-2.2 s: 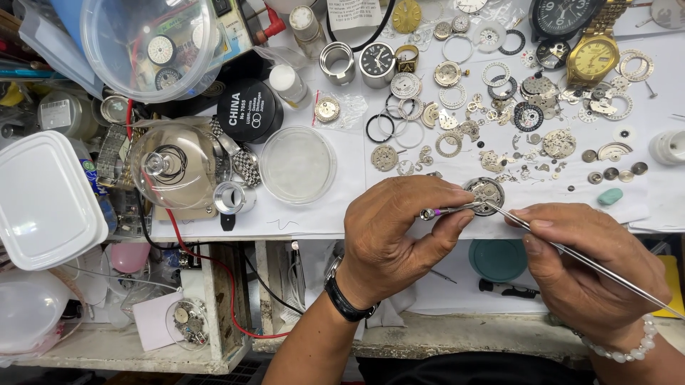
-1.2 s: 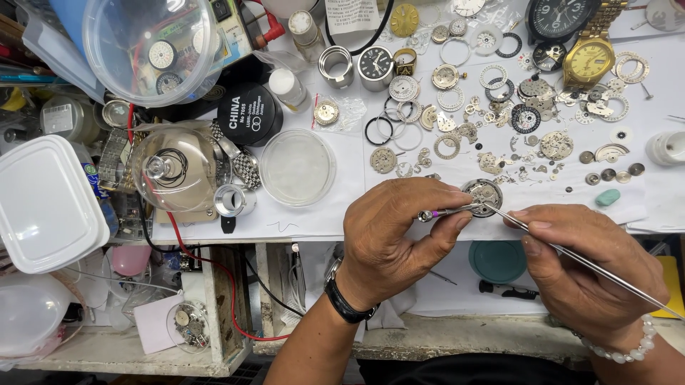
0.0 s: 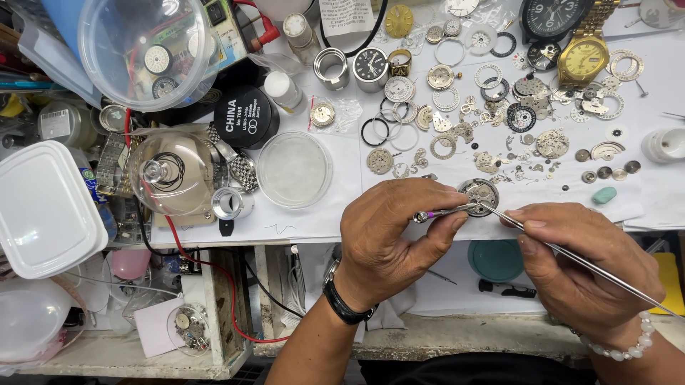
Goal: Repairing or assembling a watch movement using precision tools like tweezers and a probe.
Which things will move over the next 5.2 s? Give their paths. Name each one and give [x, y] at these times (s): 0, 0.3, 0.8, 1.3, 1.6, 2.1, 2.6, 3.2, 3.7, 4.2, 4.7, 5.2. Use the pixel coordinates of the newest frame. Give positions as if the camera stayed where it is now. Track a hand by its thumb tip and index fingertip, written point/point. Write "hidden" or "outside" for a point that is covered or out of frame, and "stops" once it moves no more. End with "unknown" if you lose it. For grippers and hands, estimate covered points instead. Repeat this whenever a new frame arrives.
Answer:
steel tweezers: [581, 261] [581, 261] [581, 262] [581, 261] [582, 260] [644, 253] [642, 242] [612, 249] [617, 271] [613, 280] [612, 286] [615, 287]
right hand: [520, 229]/[529, 223] [521, 229]/[532, 223] [520, 231]/[532, 222] [518, 229]/[529, 222] [522, 232]/[533, 224] [601, 230]/[615, 210] [607, 219]/[620, 209] [575, 225]/[582, 203] [580, 262]/[580, 228] [582, 265]/[594, 253] [573, 260]/[592, 251] [570, 255]/[588, 247]

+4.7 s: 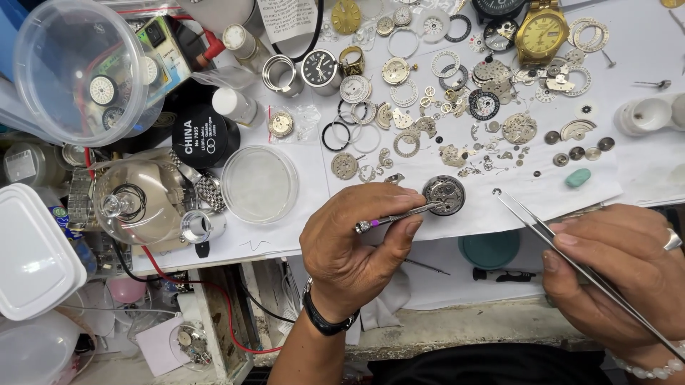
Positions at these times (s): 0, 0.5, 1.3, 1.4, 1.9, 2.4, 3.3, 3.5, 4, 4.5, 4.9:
steel tweezers: [589, 274] [591, 276] [593, 277] [593, 277] [590, 276] [567, 286] [542, 291] [541, 291] [543, 291] stops
precision screwdriver with purple band: [394, 217] [391, 218] [393, 217] [393, 218] [396, 221] [394, 221] [401, 222] [401, 222] [401, 222] [406, 224] [410, 224]
tiny round watch part: [497, 191] [499, 193] [502, 197] [503, 198] [499, 200] [472, 210] hidden hidden hidden hidden hidden
left hand: [416, 215]/[403, 201] [414, 218]/[405, 206] [412, 218]/[409, 207] [412, 218]/[407, 208] [417, 224]/[410, 210] [416, 225]/[406, 210] [423, 221]/[413, 205] [424, 222]/[411, 206] [424, 224]/[414, 206] [429, 224]/[419, 208] [431, 223]/[422, 207]
right hand: [549, 250]/[566, 240] [545, 245]/[560, 236] [549, 246]/[562, 240] [548, 243]/[560, 240] [556, 252]/[571, 244] [533, 259]/[555, 257] [503, 269]/[522, 262] [504, 267]/[522, 262] stops

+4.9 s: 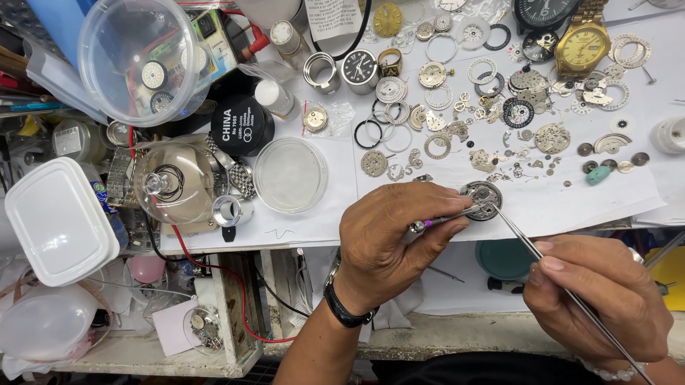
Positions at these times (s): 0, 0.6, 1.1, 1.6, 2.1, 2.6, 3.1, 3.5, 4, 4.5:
steel tweezers: [573, 295] [572, 296] [573, 296] [621, 298] [609, 246] [599, 247] stops
right hand: [533, 270]/[550, 264] [529, 272]/[547, 262] [533, 269]/[551, 265] [591, 286]/[624, 252] [570, 231]/[580, 209] [557, 232]/[564, 226] stops

